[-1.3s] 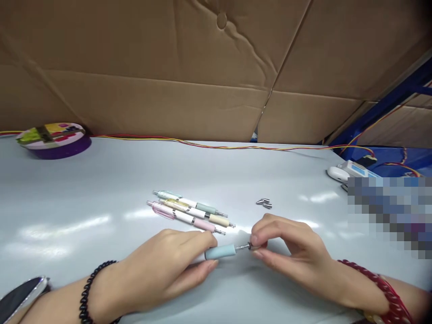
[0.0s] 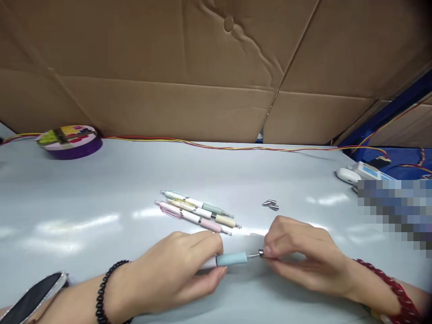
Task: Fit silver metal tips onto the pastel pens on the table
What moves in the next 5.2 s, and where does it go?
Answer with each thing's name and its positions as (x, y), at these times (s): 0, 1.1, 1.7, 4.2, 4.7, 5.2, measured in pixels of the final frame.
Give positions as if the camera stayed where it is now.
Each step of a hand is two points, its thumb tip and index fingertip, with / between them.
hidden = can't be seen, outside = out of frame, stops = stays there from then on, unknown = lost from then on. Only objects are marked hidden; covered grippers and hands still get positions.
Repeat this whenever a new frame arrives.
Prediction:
silver metal pen tip: (262, 253) (252, 257) (254, 263) (242, 264) (242, 263) (237, 263)
left hand: (215, 265)/(213, 269) (217, 266)/(212, 271) (218, 271)/(214, 274) (194, 255)/(195, 265) stops
right hand: (269, 259)/(267, 264) (256, 260)/(252, 259) (261, 273)/(257, 273) unknown

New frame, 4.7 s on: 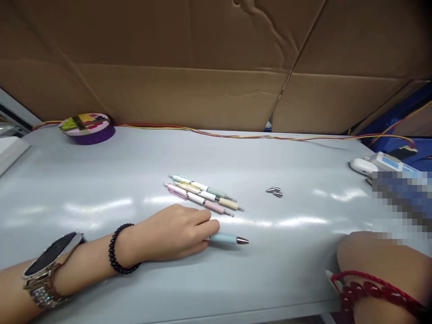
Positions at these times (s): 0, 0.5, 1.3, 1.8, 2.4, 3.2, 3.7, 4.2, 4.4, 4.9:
blue and white pen: (209, 237) (209, 238) (210, 237) (217, 241) (218, 242) (242, 273) (258, 304) (254, 304) (257, 306) (258, 307)
silver metal pen tip: (242, 240) (238, 240) (241, 239) (244, 240) (247, 241) (266, 242) (259, 241) (263, 238) (263, 241) (264, 243)
left hand: (200, 230)/(201, 240) (201, 231)/(201, 238) (216, 242)/(202, 243) (219, 244)/(207, 245) (224, 245)/(208, 251) (238, 312)/(256, 270) (233, 323)/(239, 285) (223, 304)/(226, 299) (226, 308)/(231, 292) (223, 294)/(218, 295)

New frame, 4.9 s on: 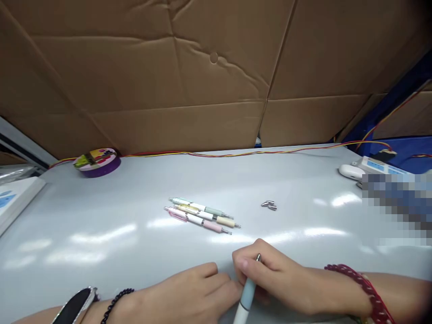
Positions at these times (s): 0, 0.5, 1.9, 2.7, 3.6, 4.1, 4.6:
blue and white pen: (242, 313) (253, 159) (238, 189) stops
pink and white pen: (196, 220) (196, 220) (194, 229) (206, 247) (207, 255) (214, 258) (213, 246)
silver metal pen tip: (258, 258) hidden (261, 186) stops
silver metal pen tip: hidden hidden hidden (263, 234) (248, 243) (244, 252) (237, 234)
left hand: (227, 319)/(221, 320) (232, 323)/(244, 315) (215, 235)/(210, 233) (222, 252)/(225, 244) (230, 263)/(225, 252) (226, 270)/(217, 272) (229, 253)/(217, 253)
right hand: (234, 259)/(261, 296) (275, 165)/(274, 162) (257, 213)/(256, 217) (263, 238)/(257, 238) (249, 248)/(243, 245) (245, 264)/(242, 255) (238, 267)/(223, 224)

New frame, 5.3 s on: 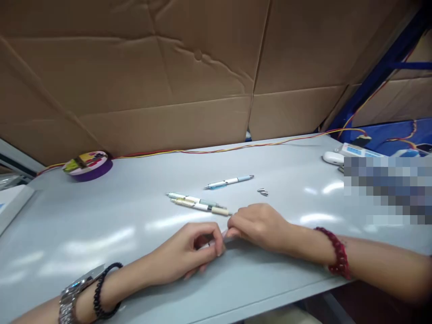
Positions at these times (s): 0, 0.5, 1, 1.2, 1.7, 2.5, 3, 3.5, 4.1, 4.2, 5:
pink and white pen: (210, 243) (208, 245) (210, 249) (208, 249) (210, 247) (212, 258) (216, 248) (233, 256) (234, 264) (234, 263) (235, 266)
silver metal pen tip: hidden hidden (233, 239) (232, 236) (233, 233) (233, 237) (235, 213) (234, 215) (234, 223) stops
left hand: (227, 251)/(217, 258) (223, 251)/(221, 258) (220, 257)/(221, 265) (220, 256)/(219, 262) (220, 259)/(219, 261) (214, 258)/(222, 271) (232, 255)/(231, 257) (241, 294)/(254, 262) (238, 284)/(235, 278) (237, 285)/(235, 277) (240, 290)/(240, 278)
right hand: (230, 235)/(237, 234) (228, 237)/(232, 236) (236, 243)/(236, 240) (233, 241)/(235, 236) (236, 251)/(229, 236) (226, 229)/(258, 247) (230, 220)/(219, 229) (231, 220)/(228, 238) (229, 229)/(229, 245) (229, 228)/(230, 245) (229, 233)/(231, 248)

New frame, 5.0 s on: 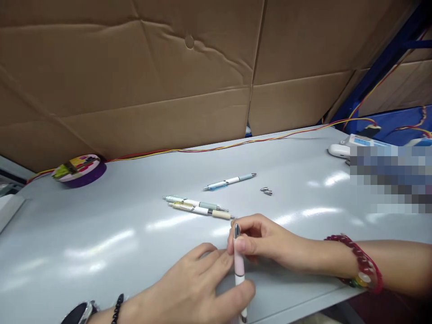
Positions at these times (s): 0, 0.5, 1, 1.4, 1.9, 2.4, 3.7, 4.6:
pink and white pen: (240, 280) (239, 281) (240, 280) (236, 280) (238, 274) (224, 184) (221, 198) (221, 198)
yellow and white pen: (201, 211) (201, 211) (201, 211) (201, 211) (201, 211) (201, 211) (205, 218) (210, 230)
silver metal pen tip: (238, 230) (237, 230) (238, 228) (236, 225) (241, 219) (257, 182) (250, 198) (250, 198)
silver metal pen tip: hidden hidden hidden hidden hidden hidden (264, 188) (259, 203)
left hand: (246, 307)/(245, 291) (236, 298)/(243, 293) (239, 307)/(243, 296) outside/(244, 289) outside/(255, 278) outside/(249, 283) (200, 220)/(206, 220) (210, 223)/(209, 236)
right hand: (232, 245)/(234, 259) (231, 241)/(232, 256) (230, 240)/(231, 256) (228, 239)/(229, 255) (234, 229)/(234, 241) (248, 186)/(247, 181) (272, 191)/(264, 194) (262, 208)/(256, 204)

